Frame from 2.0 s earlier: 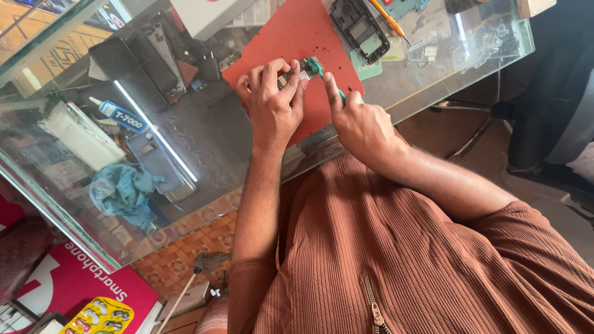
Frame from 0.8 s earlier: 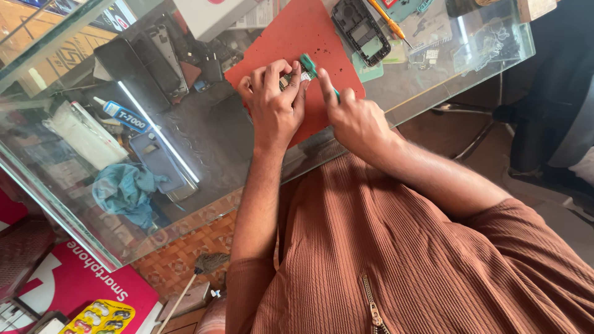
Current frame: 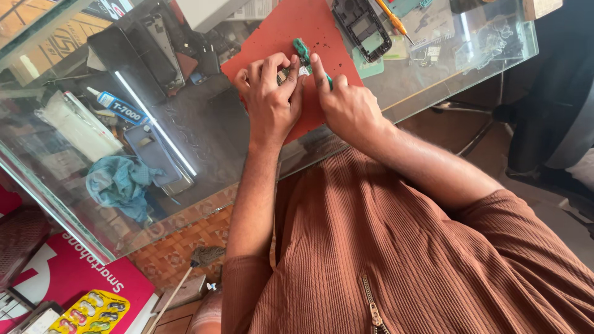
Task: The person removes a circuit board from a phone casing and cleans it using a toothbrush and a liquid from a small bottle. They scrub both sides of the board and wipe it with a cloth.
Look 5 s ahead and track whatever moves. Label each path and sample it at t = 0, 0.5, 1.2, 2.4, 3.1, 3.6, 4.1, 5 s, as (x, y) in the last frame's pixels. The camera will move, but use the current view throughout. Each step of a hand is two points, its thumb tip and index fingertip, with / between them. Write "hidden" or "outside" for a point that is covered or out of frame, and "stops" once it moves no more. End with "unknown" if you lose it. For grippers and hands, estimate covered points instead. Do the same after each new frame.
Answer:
teal toothbrush: (325, 76) (334, 87) (327, 77) (329, 79) (329, 78) (330, 80) (338, 90) (360, 98)
left hand: (304, 77)/(299, 61) (306, 75)/(299, 58) (304, 77)/(299, 60) (305, 75)/(299, 60) (305, 74)/(299, 58) (307, 75)/(300, 60) (305, 75)/(299, 59) (299, 83)/(286, 48)
right hand: (338, 105)/(326, 59) (341, 112)/(324, 63) (339, 104)/(326, 61) (339, 110)/(327, 62) (340, 105)/(327, 58) (339, 109)/(326, 61) (345, 113)/(331, 67) (363, 116)/(354, 73)

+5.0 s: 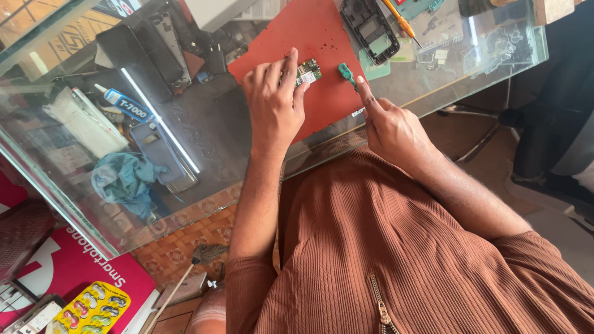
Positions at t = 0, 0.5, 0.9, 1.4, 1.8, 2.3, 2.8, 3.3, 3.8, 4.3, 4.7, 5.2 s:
teal toothbrush: (368, 100) (363, 67) (364, 56) (364, 56) (364, 56) (364, 56) (364, 56) (364, 56) (364, 56) (364, 56) (369, 56) (347, 79)
small squeeze bottle with nozzle: (504, 2) (504, 2) (504, 2) (502, 18) (362, 104) (354, 95) (354, 93) (354, 83) (503, 14) outside stops
left hand: (307, 84)/(294, 49) (305, 82)/(299, 58) (308, 81)/(294, 58) (309, 79)/(287, 53) (309, 77)/(290, 50) (309, 77)/(289, 49) (310, 78)/(290, 51) (310, 78)/(292, 52) (315, 78)/(296, 53) (313, 78)/(302, 62) stops
right hand: (370, 118)/(362, 75) (372, 104)/(375, 56) (500, 15)/outside (485, 33)/(535, 9) (357, 116)/(364, 86) (350, 109)/(358, 80) (350, 105)/(359, 78) (352, 97)/(361, 67) (480, 29)/outside (506, 6)/outside (378, 78)/(384, 70) (360, 96)/(349, 70)

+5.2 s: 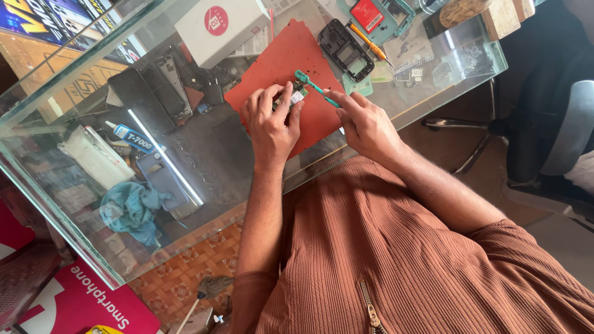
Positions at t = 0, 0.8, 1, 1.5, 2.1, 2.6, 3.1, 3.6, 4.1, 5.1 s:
teal toothbrush: (329, 99) (324, 101) (331, 107) (328, 105) (329, 116) (327, 115) (334, 110) (330, 110) (324, 104) (330, 114)
right hand: (343, 113)/(330, 91) (342, 128)/(318, 99) (342, 128)/(318, 98) (342, 127)/(318, 97) (341, 138)/(319, 108) (340, 143)/(320, 111) (341, 128)/(321, 95) (343, 134)/(323, 101) (336, 135)/(319, 102) (341, 136)/(319, 106)

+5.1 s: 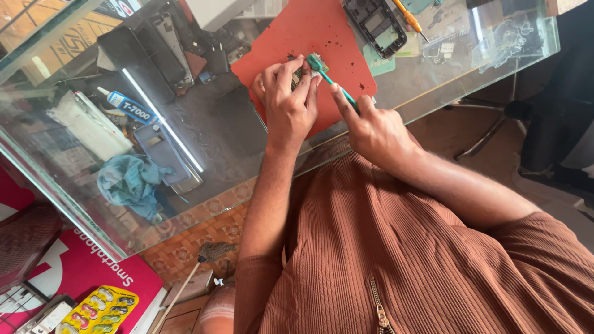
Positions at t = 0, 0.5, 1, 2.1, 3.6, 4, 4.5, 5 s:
green phone circuit board: (300, 76) (305, 72) (304, 73) (302, 72) (288, 54) (291, 57) (295, 59) (293, 62)
teal toothbrush: (346, 95) (363, 91) (344, 86) (354, 89) (376, 82) (377, 58) stops
small squeeze bottle with nozzle: hidden hidden hidden hidden outside outside (421, 45) (349, 81)
left hand: (319, 79)/(307, 64) (319, 79)/(307, 67) (319, 78)/(307, 64) (317, 77)/(305, 65) (299, 69)/(276, 33) (297, 74)/(266, 32) (298, 72)/(265, 37) (298, 74)/(265, 39)
right hand: (357, 119)/(335, 86) (371, 120)/(355, 85) (353, 115)/(341, 77) (366, 122)/(349, 83) (370, 104)/(351, 62) (491, 3)/outside (414, 62)/(428, 33) (344, 95)/(348, 59)

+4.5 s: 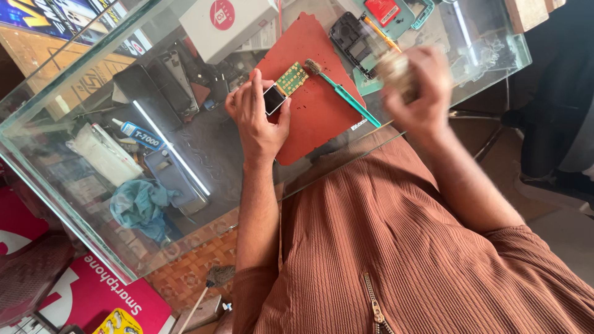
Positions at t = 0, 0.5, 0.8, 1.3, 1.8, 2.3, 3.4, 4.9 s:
teal toothbrush: (344, 94) (344, 94) (344, 94) (344, 94) (344, 94) (344, 94) (285, 129) (305, 108)
small squeeze bottle with nozzle: (395, 71) (332, 105) (332, 107) (331, 107) (350, 95) (472, 11) (453, 25) (453, 25)
right hand: (393, 85)/(402, 60) (330, 117)/(330, 86) (331, 118)/(332, 89) (331, 120)/(332, 89) (344, 104)/(352, 74) (473, 17)/outside (332, 121)/(308, 103) (343, 118)/(323, 95)

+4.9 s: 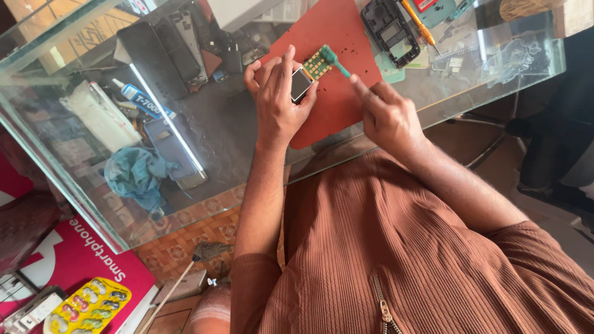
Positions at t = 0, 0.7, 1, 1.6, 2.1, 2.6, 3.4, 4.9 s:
green phone circuit board: (309, 72) (307, 114) (322, 132) (330, 143) (334, 147) (309, 86) (304, 86) (382, 150)
teal toothbrush: (360, 85) (385, 68) (375, 73) (374, 78) (371, 84) (352, 94) (341, 90) (392, 92)
left hand: (314, 82)/(290, 47) (285, 122)/(315, 125) (298, 143)/(329, 135) (308, 155)/(334, 135) (313, 162)/(332, 134) (300, 98)/(301, 74) (316, 87)/(309, 73) (380, 154)/(385, 151)
right hand: (369, 106)/(352, 79) (399, 77)/(392, 52) (392, 80)/(385, 57) (391, 83)/(382, 60) (386, 86)/(377, 63) (371, 99)/(358, 77) (358, 115)/(338, 84) (382, 112)/(371, 82)

